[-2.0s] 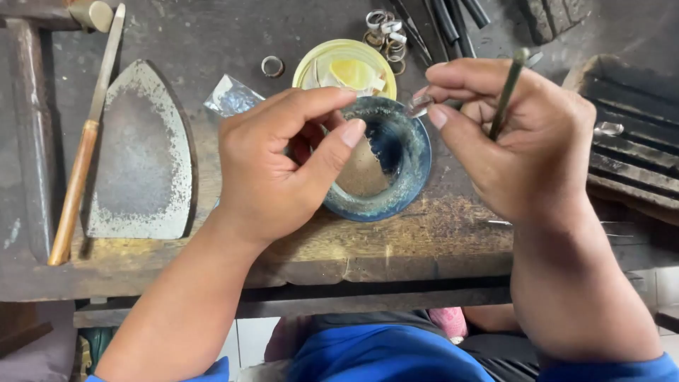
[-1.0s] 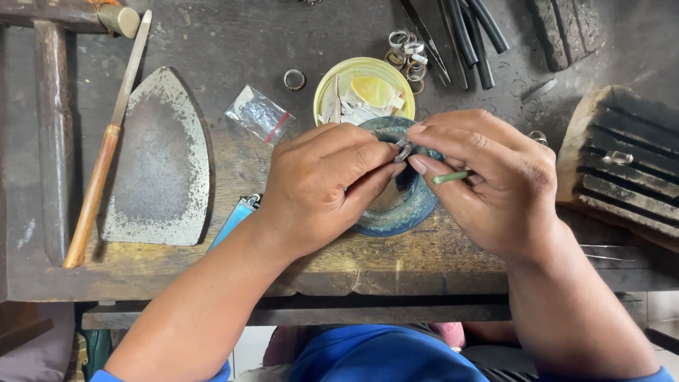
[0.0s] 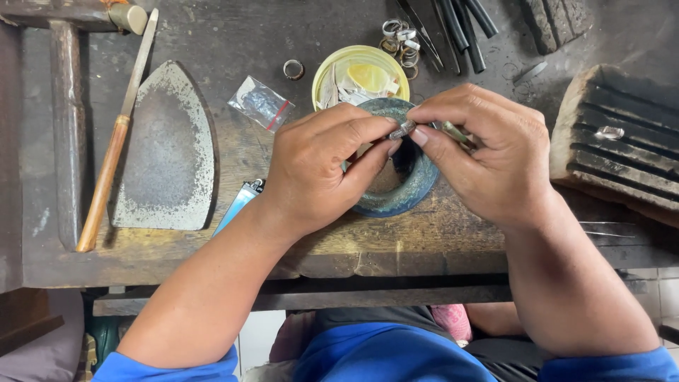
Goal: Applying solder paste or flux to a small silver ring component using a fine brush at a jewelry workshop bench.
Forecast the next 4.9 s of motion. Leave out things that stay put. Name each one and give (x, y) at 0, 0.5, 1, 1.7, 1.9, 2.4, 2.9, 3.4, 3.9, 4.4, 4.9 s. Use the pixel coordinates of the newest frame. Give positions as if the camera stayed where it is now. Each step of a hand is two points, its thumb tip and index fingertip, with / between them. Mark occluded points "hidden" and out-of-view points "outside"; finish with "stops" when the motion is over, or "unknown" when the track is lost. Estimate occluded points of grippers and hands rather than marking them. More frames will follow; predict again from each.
small silver ring: (401, 131) (400, 128) (402, 130) (397, 131) (396, 131) (397, 131) (372, 100) (256, 77) (269, 209) (350, 130) (353, 144)
fine green-handled brush: (458, 135) (446, 142) (452, 141) (440, 147) (441, 148) (441, 148) (535, 104) (501, 101) (501, 107) (489, 118) (498, 113)
blue lighter: (239, 207) (239, 207) (239, 207) (239, 207) (239, 207) (239, 207) (239, 207) (239, 207) (227, 183) stops
left hand: (394, 136)/(395, 126) (394, 135)/(395, 128) (393, 134)/(396, 122) (393, 138)/(392, 123) (392, 137)/(390, 123) (388, 133)/(390, 121) (367, 110)/(365, 97) (259, 88)/(260, 97) (259, 213)/(262, 215) (344, 134)/(345, 129) (343, 145)/(346, 140)
right hand: (410, 123)/(411, 117) (409, 126)/(406, 115) (412, 124)/(408, 117) (408, 127)/(404, 120) (408, 128)/(403, 122) (405, 129)/(404, 122) (592, 69)/(497, 45) (550, 70)/(476, 81) (534, 79)/(466, 93) (444, 140)/(446, 148) (446, 136)/(454, 147)

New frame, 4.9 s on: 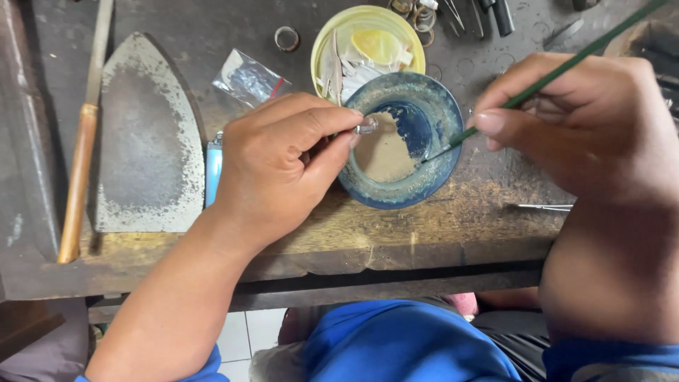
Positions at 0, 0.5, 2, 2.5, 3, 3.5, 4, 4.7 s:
small silver ring: (366, 125) (363, 131) (348, 99) (354, 104) (361, 117) stops
fine green-handled brush: (543, 82) (552, 185) (512, 61) (515, 58) (534, 77) (523, 126) (518, 128) (521, 69)
left hand: (353, 127)/(359, 122) (357, 132)/(357, 128) (339, 106)/(340, 105) (344, 110)/(347, 106) (355, 121)/(356, 114) (360, 130)/(354, 127) (362, 132)/(358, 128) (356, 126)/(356, 123)
right hand: (476, 112)/(485, 125) (492, 167)/(498, 173) (464, 71)/(465, 72) (457, 69)/(464, 71) (498, 81)/(479, 86) (475, 123)/(493, 111) (468, 125)/(484, 107) (482, 72)/(476, 77)

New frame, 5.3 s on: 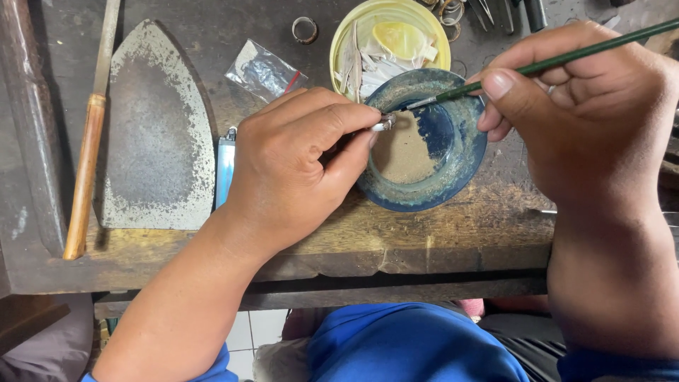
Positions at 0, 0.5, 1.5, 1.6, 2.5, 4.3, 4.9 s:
fine green-handled brush: (536, 68) (554, 64) (550, 148) (553, 150) (558, 155) hidden (595, 50)
right hand: (490, 74)/(493, 77) (500, 70)/(502, 76) (496, 143)/(512, 122) (493, 143)/(507, 122) (500, 139)/(507, 124) unknown

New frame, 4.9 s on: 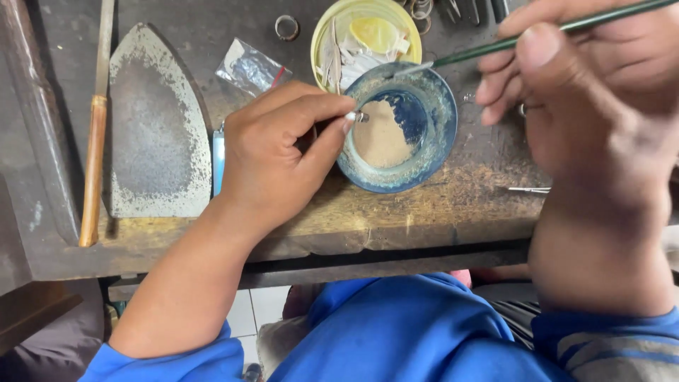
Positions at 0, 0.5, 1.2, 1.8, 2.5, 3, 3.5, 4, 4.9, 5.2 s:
fine green-handled brush: (530, 38) (537, 25) (526, 32) (520, 99) (516, 105) (529, 42) (521, 43) (523, 43) (513, 106) (510, 110)
right hand: (527, 39)/(510, 29) (467, 44)/(474, 48) (464, 45)/(471, 51) (480, 107)/(494, 90) (470, 109)/(481, 94) (471, 52)/(477, 57) (464, 52)/(468, 61) (462, 52)/(467, 61) (473, 106)/(471, 107) (474, 108)/(472, 103)

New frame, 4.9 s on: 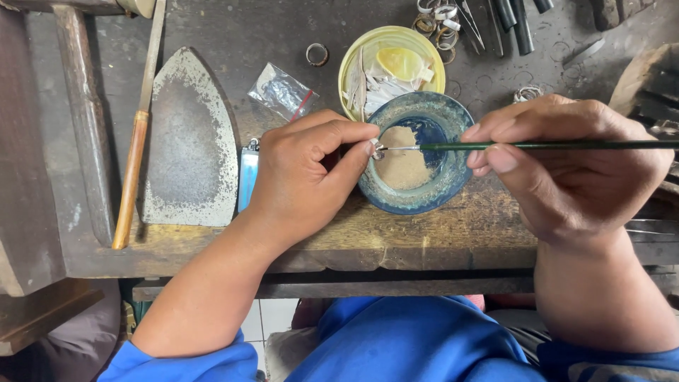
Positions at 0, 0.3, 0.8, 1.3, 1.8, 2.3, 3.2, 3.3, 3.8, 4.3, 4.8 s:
fine green-handled brush: (533, 145) (530, 150) (528, 146) (542, 109) (552, 141) (564, 185) (539, 80) (536, 81) (539, 82) (532, 143) (528, 150)
right hand: (493, 143)/(491, 143) (494, 146)/(492, 139) (495, 140)/(488, 144) (482, 131)/(494, 139) (501, 191)/(499, 192) (501, 178)/(512, 172) (485, 86)/(492, 90) (483, 87)/(490, 90) (489, 87)/(491, 91) (500, 149)/(515, 127) (491, 154)/(489, 151)

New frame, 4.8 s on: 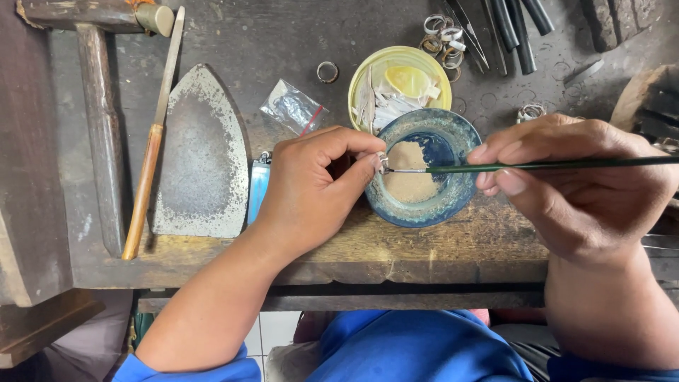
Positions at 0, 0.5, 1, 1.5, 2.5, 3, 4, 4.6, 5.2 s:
fine green-handled brush: (535, 166) (532, 165) (562, 122) (555, 107) (548, 106) (547, 139) (531, 175) (532, 175) (530, 181)
right hand: (499, 169)/(496, 166) (502, 169)/(514, 152) (491, 146)/(502, 156) (526, 103)/(527, 107) (504, 108)/(513, 109) (548, 142)/(545, 121) (506, 177)/(517, 161) (510, 176)/(519, 163) (511, 182)/(522, 167)

